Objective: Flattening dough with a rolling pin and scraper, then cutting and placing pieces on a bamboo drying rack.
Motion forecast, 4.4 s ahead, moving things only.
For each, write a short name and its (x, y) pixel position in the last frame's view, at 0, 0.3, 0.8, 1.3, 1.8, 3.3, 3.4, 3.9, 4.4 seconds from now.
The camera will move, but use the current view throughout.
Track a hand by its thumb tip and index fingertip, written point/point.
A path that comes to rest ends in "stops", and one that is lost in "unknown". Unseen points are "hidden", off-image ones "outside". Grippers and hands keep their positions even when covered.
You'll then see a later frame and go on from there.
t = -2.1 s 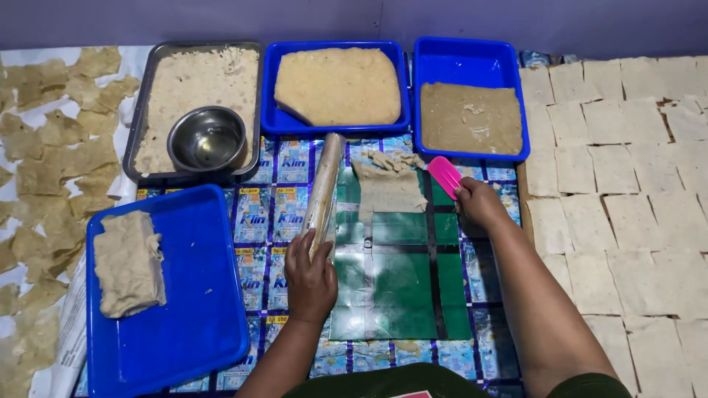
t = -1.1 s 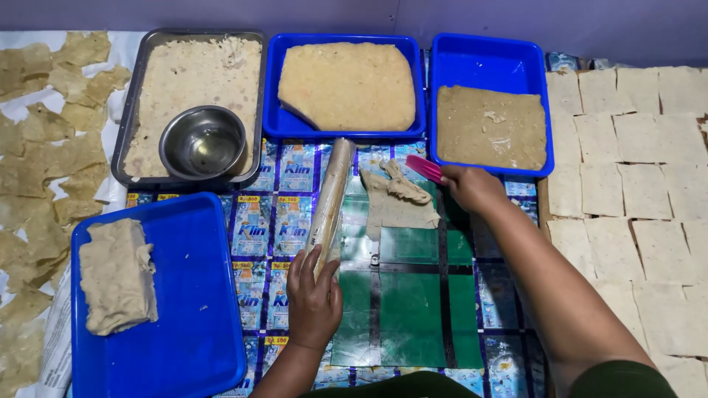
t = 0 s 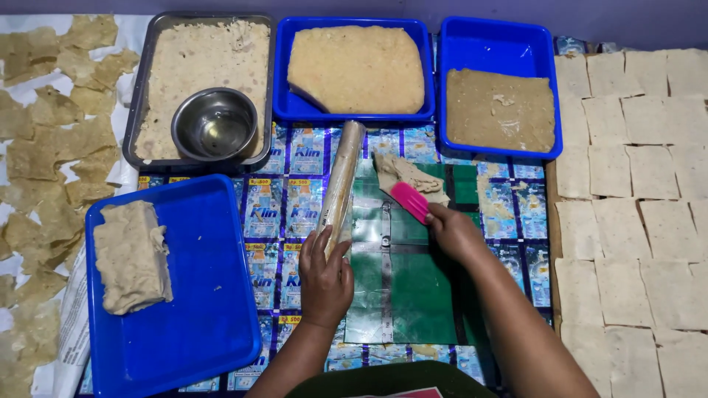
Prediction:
plastic-wrapped rolling pin: (340, 188) (341, 186) (342, 187) (340, 190) (409, 205) (425, 206) (427, 206) (419, 226) (415, 261)
pink plastic spatula: (420, 209) (425, 149) (429, 198) (374, 252) (390, 288) stops
thin piece of pale dough: (409, 182) (409, 182) (407, 182) (415, 190) (415, 190) (422, 196) (424, 193) (417, 198) (408, 218)
left hand: (344, 259)/(350, 243) (344, 257)/(351, 243) (343, 260)/(350, 243) (332, 248)/(310, 221) (372, 226)/(378, 193) (391, 162)/(381, 143) (390, 168)/(382, 139) (387, 210)/(379, 184) (384, 271)/(375, 238)
right hand: (430, 220)/(423, 208) (441, 159)/(427, 150) (447, 191)/(451, 196) (393, 270)/(372, 253) (446, 202)/(465, 185) (457, 166)/(461, 148) (459, 172)/(453, 143) (448, 216)/(454, 185) (442, 277)/(458, 238)

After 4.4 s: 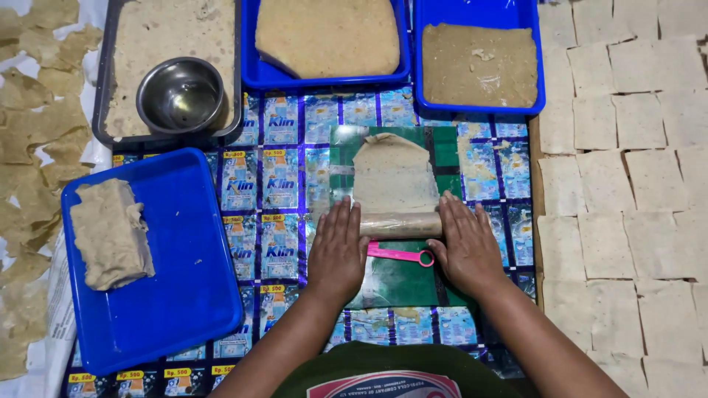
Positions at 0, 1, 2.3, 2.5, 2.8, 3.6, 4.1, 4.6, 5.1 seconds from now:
plastic-wrapped rolling pin: (398, 226) (391, 170) (400, 223) (407, 238) (305, 162) (298, 163) (299, 161) (295, 160) (298, 166)
pink plastic spatula: (384, 253) (384, 253) (384, 253) (384, 253) (350, 252) (431, 245) (434, 191) (394, 247) (384, 232)
left hand: (368, 238)/(357, 206) (347, 119)/(336, 95) (367, 240)/(354, 210) (354, 256)/(355, 231) (299, 228)/(270, 209) (291, 213)/(271, 200) (293, 211)/(273, 198) (289, 211)/(271, 200) (292, 220)/(269, 204)
right hand: (427, 240)/(441, 199) (416, 117)/(426, 86) (430, 229)/(444, 195) (480, 234)/(486, 211) (356, 279)/(348, 261) (424, 270)/(434, 274) (427, 207)/(437, 213) (386, 270)/(397, 272) (375, 253)/(384, 257)

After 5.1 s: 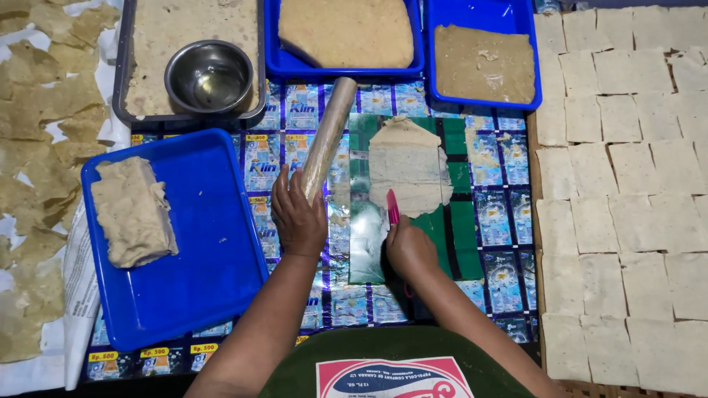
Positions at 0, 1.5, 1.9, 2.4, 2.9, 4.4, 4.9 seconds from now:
pink plastic spatula: (394, 214) (474, 182) (435, 182) (484, 162) (474, 159) (460, 156) (420, 155)
left hand: (321, 189)/(301, 172) (343, 216)/(342, 190) (338, 271)/(336, 241) (341, 268)/(339, 239) (341, 266)/(337, 238) (338, 262)/(333, 236) (336, 263)/(330, 236)
right hand: (393, 227)/(399, 233) (482, 187)/(483, 184) (443, 186)/(443, 180) (490, 166)/(492, 160) (486, 165)/(484, 159) (468, 156)/(471, 155) (431, 157)/(429, 152)

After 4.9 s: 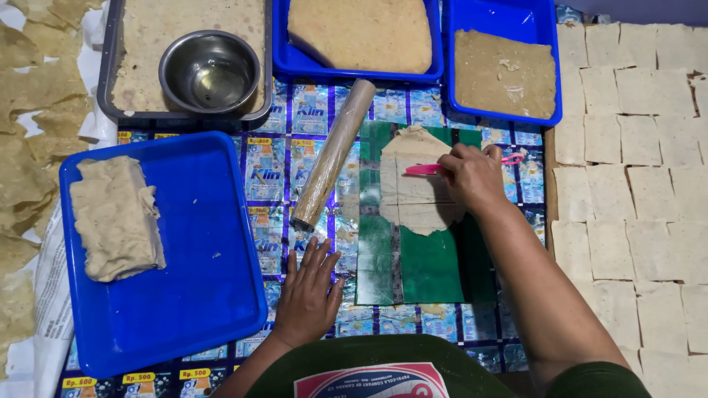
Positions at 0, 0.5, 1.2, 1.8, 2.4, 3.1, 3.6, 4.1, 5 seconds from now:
plastic-wrapped rolling pin: (333, 154) (333, 154) (333, 154) (373, 168) (416, 211) (417, 215) (415, 194) (421, 233) (350, 178)
pink plastic spatula: (434, 169) (485, 172) (517, 206) (526, 222) (534, 226) (534, 226) (534, 226) (520, 223) (515, 218)
left hand: (341, 284)/(337, 254) (342, 283)/(337, 255) (342, 279)/(337, 251) (326, 210)/(327, 179) (389, 189)/(384, 169) (387, 200)/(381, 172) (384, 153)/(376, 124) (383, 254)/(377, 222) (344, 237)/(324, 211)
right hand: (446, 174)/(444, 168) (487, 176)/(496, 175) (523, 224)/(525, 208) (536, 223)/(556, 216) (454, 176)/(457, 151) (456, 188)/(464, 161) (452, 148)/(466, 125) (511, 227)/(525, 215) (500, 229)/(532, 211)

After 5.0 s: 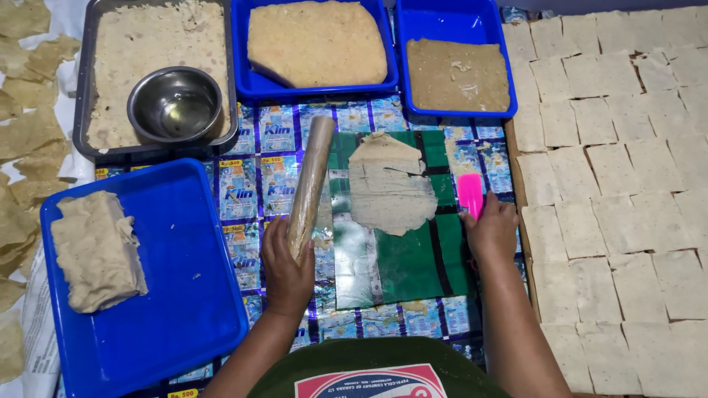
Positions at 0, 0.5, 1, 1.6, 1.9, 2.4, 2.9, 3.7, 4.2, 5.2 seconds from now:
pink plastic spatula: (472, 205) (470, 206) (435, 228) (443, 174) (468, 170) (439, 167) (407, 168) (385, 242) (369, 216) (471, 197)
right hand: (463, 217)/(491, 196) (470, 220)/(480, 223) (435, 243)/(441, 245) (444, 185)/(451, 184) (478, 176)/(478, 173) (453, 170)/(455, 172) (423, 175)/(422, 171) (388, 258)/(399, 258) (370, 229)/(379, 233) (480, 203)/(479, 199)

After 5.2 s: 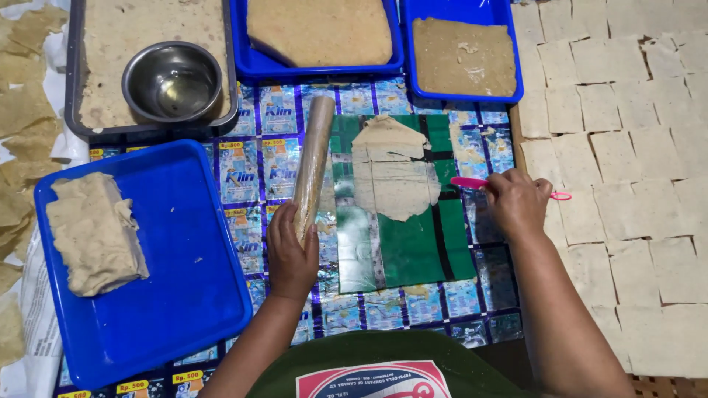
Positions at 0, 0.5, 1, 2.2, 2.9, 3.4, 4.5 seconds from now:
pink plastic spatula: (482, 184) (462, 188) (426, 192) (451, 189) (437, 164) (427, 235) (342, 227)
left hand: (314, 227)/(299, 206) (315, 231)/(300, 212) (311, 231)/(296, 213) (310, 234)/(296, 215) (307, 235)/(293, 217) stops
right hand: (490, 190)/(489, 186) (475, 193)/(472, 190) (441, 196)/(439, 192) (457, 202)/(447, 191) (439, 170)/(444, 175) (420, 248)/(426, 251) (358, 265)/(353, 252)

